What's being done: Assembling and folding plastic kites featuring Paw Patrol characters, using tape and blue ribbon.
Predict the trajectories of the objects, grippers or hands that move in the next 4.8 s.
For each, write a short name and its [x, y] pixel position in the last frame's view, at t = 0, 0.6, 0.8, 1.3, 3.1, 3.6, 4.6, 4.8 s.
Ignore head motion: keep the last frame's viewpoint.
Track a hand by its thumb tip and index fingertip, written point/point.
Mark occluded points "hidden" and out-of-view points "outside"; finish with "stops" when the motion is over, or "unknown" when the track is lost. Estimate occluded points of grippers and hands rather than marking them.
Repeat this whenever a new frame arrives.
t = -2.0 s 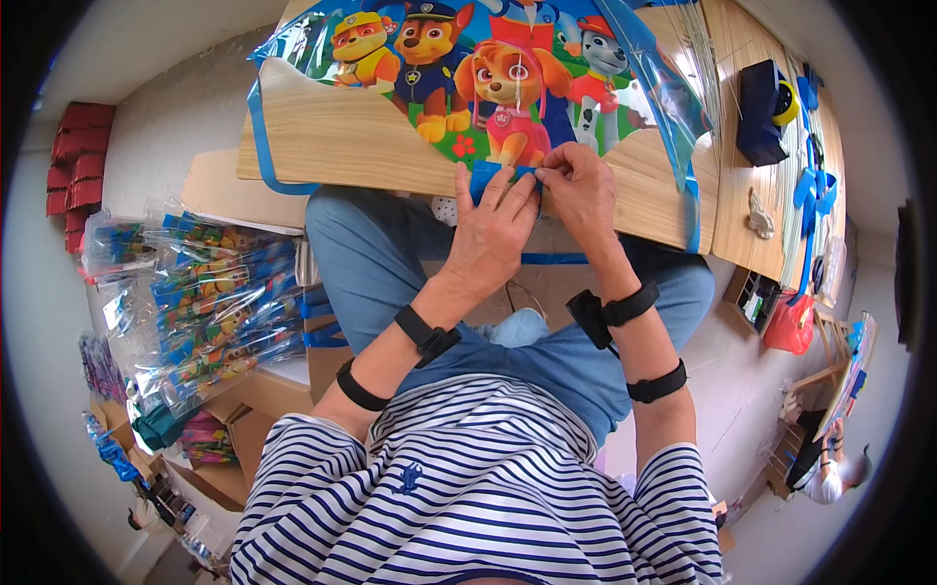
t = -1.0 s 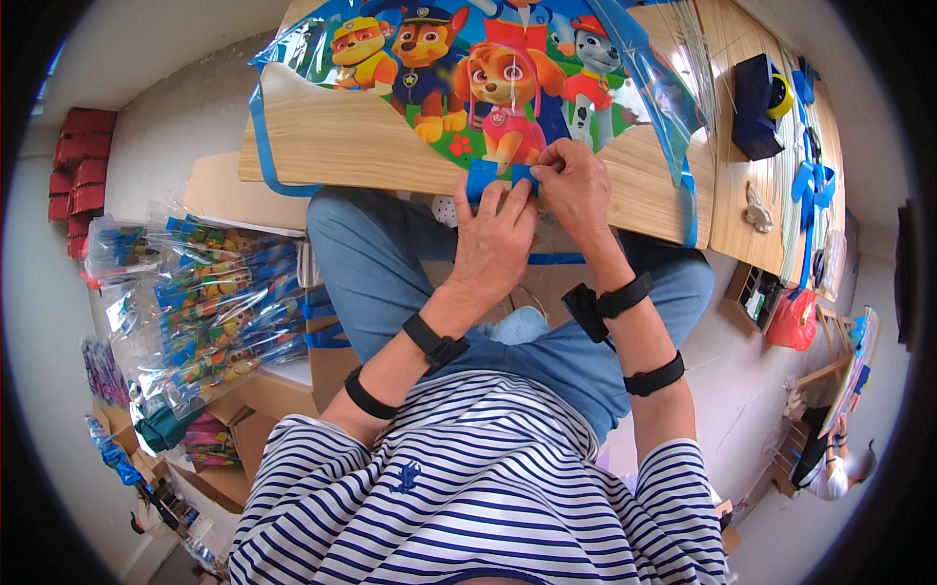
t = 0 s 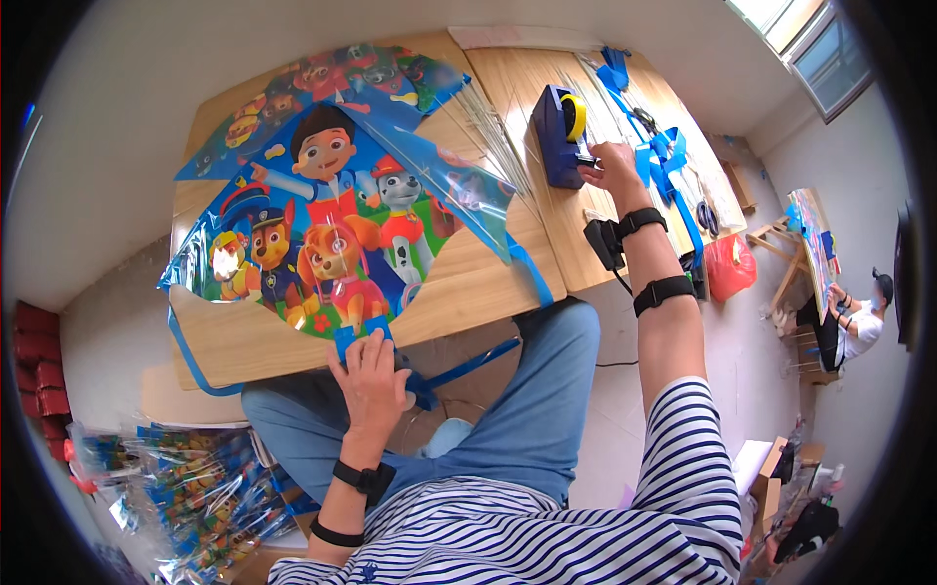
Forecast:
piece of clear tape: hidden [581, 170] [578, 181] [574, 179] [389, 304] [372, 318] stops
right hand: [586, 144]/[592, 147] [589, 162]/[589, 164] [583, 180]/[583, 181] [577, 171]/[575, 176] [387, 293]/[392, 293] [384, 303]/[382, 304] stops

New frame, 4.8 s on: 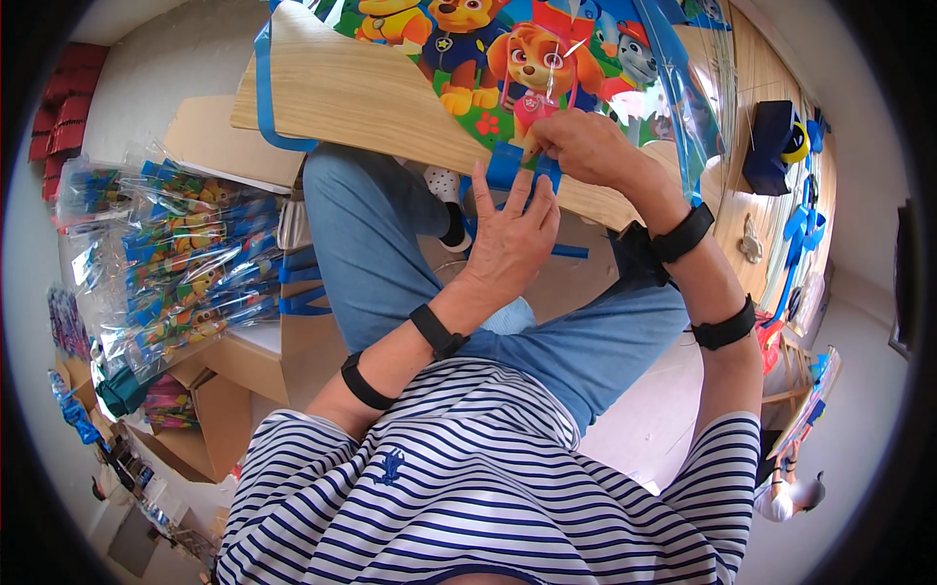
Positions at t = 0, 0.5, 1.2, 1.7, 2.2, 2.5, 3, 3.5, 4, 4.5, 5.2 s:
left hand: [537, 232]/[548, 197] [537, 233]/[548, 197] [538, 241]/[546, 201] [545, 236]/[547, 201] [541, 237]/[550, 203] [539, 237]/[546, 205] [544, 228]/[546, 206] [543, 239]/[549, 199] [539, 241]/[544, 201] [528, 234]/[533, 194] [517, 236]/[524, 197]
right hand: [550, 149]/[545, 148] [548, 153]/[543, 146] [545, 154]/[541, 147] [546, 155]/[540, 146] [548, 148]/[560, 133] [549, 135]/[575, 128] [542, 152]/[564, 151] [541, 148]/[566, 152] [540, 154]/[565, 154] [655, 133]/[663, 134] [773, 164]/[769, 168]

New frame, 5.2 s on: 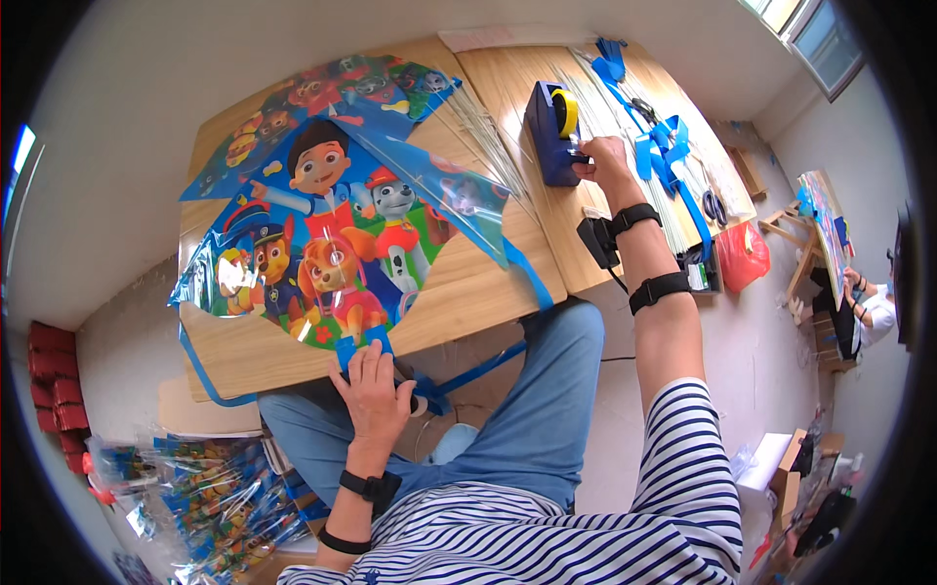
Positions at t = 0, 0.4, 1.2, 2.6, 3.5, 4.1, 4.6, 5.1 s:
piece of clear tape: [575, 151] [573, 176] [571, 178] [376, 325] [374, 328] [377, 328] [385, 324] [387, 321]
left hand: [410, 387]/[390, 359] [408, 386]/[389, 358] [408, 387]/[387, 352] [423, 394]/[403, 380] [427, 386]/[410, 376] [428, 383]/[410, 372] [429, 379]/[411, 366] [427, 378]/[410, 358]
right hand: [578, 142]/[581, 146] [580, 164]/[577, 168] [572, 170]/[574, 172] [395, 314]/[396, 308] [393, 318]/[394, 311] [392, 313]/[385, 320] [396, 317]/[393, 307] [392, 306]/[398, 288]

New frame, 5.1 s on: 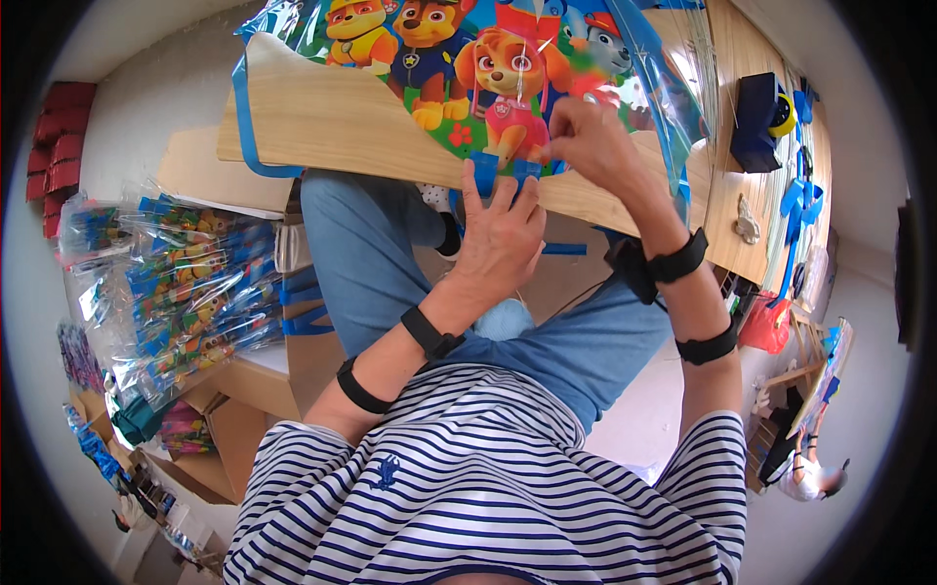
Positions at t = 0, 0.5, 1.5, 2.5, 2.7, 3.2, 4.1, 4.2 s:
Paw Patrol plastic kite with blue ribbon tails: [495, 50] [495, 50] [514, 77] [514, 139] [526, 155] [439, 140] [389, 318] [392, 318]
left hand: [537, 244]/[534, 212] [536, 241]/[534, 211] [515, 251]/[497, 185] [459, 30]/outside outside unknown
right hand: [545, 147]/[564, 135] [530, 143]/[555, 138] [647, 125]/[667, 116] [656, 136]/[667, 131] [696, 178]/[712, 167] [808, 46]/[813, 28] outside outside

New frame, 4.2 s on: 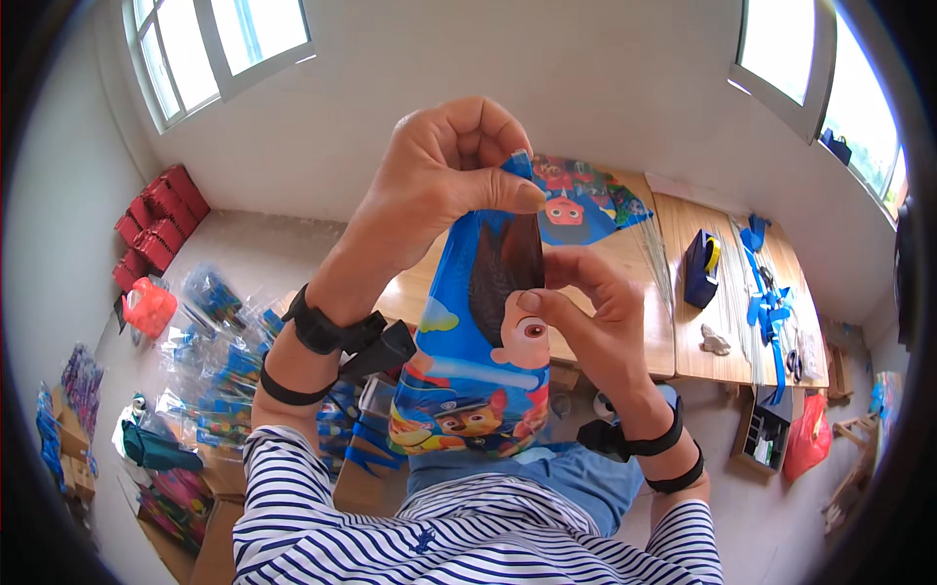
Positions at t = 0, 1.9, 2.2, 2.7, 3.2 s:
Paw Patrol plastic kite with blue ribbon tails: [476, 339] hidden [529, 217] [525, 273] [528, 284]
left hand: [533, 196]/[522, 153] [396, 86]/[394, 83] [428, 242]/[430, 236] [423, 300]/[425, 295] [423, 316]/[427, 306]
right hand: [538, 279]/[531, 265] [713, 131]/[714, 115] [641, 265]/[649, 247] [645, 302]/[645, 282] [500, 365]/[509, 321]

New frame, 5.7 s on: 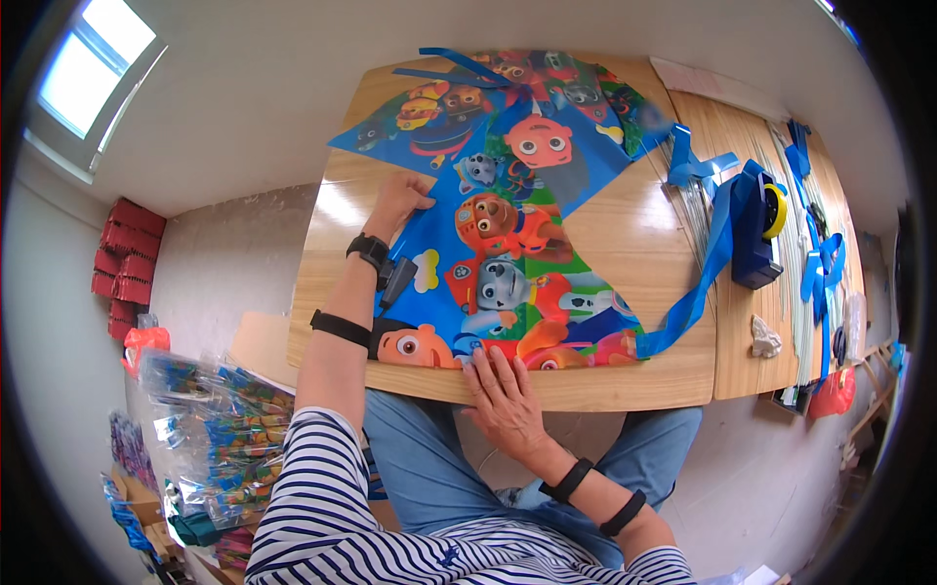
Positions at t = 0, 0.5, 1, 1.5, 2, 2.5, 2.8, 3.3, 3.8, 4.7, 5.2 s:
left hand: [432, 205]/[428, 196] [425, 206]/[420, 197] [422, 207]/[421, 197] [425, 205]/[422, 196] [418, 200]/[409, 193] [469, 421]/[447, 365] [468, 419]/[447, 358] [424, 408]/[399, 351] [366, 385]/[326, 343] [478, 400]/[465, 356] [475, 396]/[464, 355]

